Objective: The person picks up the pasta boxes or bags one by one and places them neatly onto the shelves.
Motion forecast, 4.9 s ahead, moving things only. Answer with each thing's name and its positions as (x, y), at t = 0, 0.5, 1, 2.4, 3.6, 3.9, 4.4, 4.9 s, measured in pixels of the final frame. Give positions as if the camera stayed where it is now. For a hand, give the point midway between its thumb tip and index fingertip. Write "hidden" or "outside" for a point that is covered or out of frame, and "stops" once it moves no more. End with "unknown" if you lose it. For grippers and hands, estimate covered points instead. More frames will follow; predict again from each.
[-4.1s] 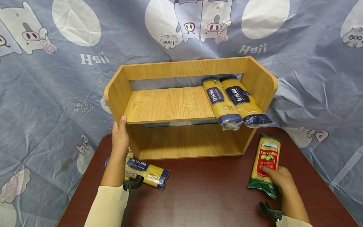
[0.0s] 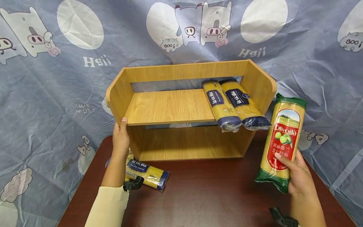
green and red Olivoilà spaghetti bag: hidden (288, 140) (293, 139) (256, 140) (222, 141) (215, 142) (207, 140) (206, 133)

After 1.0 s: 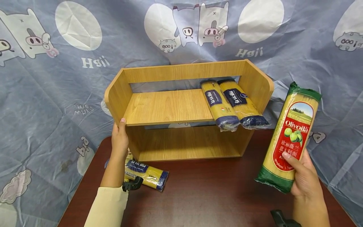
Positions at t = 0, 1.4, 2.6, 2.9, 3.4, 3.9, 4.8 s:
green and red Olivoilà spaghetti bag: (290, 137) (254, 139) (220, 140) (213, 141) (205, 140) (205, 132) (201, 123)
right hand: (293, 145) (257, 147) (229, 146) (223, 145) (217, 142) (215, 134) (214, 127)

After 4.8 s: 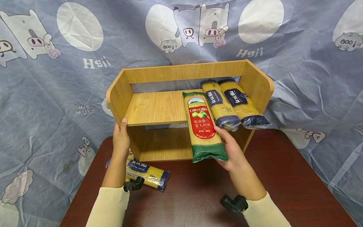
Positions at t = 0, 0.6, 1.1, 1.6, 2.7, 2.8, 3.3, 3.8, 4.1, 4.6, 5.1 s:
green and red Olivoilà spaghetti bag: (202, 123) (202, 123) (201, 121) (200, 115) (199, 106) stops
left hand: (127, 116) (127, 116) (127, 116) (127, 116) (128, 116) (128, 116) (127, 126) (124, 139) (127, 146) (130, 157) (133, 169)
right hand: (215, 127) (220, 138) (214, 140) (213, 131) (213, 125) (213, 128) (216, 144) (241, 133) (264, 114) (277, 90) (267, 85)

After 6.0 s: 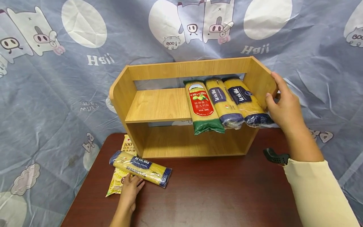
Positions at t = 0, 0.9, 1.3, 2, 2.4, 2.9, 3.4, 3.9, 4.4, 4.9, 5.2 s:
yellow and blue La Sicilia spaghetti bag: (140, 168) (140, 166) (139, 167) (139, 168) (137, 169) (135, 169) (130, 169) (130, 167) (128, 165) (129, 164) (131, 163)
left hand: (137, 175) (140, 169) (142, 170) (142, 171) (140, 170) (136, 169) (135, 167) (137, 167) (137, 167) (139, 169) (140, 169)

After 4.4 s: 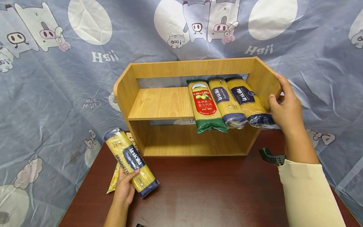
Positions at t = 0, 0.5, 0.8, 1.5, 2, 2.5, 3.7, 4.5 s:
yellow and blue La Sicilia spaghetti bag: (130, 162) (132, 161) (133, 160) (141, 153) (145, 149) (147, 144) (149, 126) (148, 119)
left hand: (138, 165) (141, 166) (142, 166) (147, 158) (151, 153) (153, 147) (151, 126) (150, 118)

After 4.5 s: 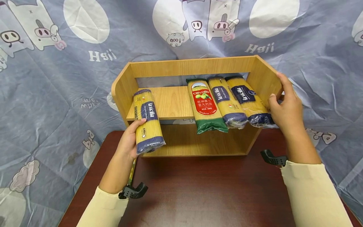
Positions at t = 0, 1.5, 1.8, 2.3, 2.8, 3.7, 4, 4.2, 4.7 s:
yellow and blue La Sicilia spaghetti bag: (147, 119) (152, 118) (156, 116) (162, 115) (168, 112) (174, 109) (175, 109) (176, 108) (180, 104)
left hand: (150, 118) (148, 127) (153, 125) (158, 123) (165, 119) (168, 118) (169, 123) (171, 122) (176, 118)

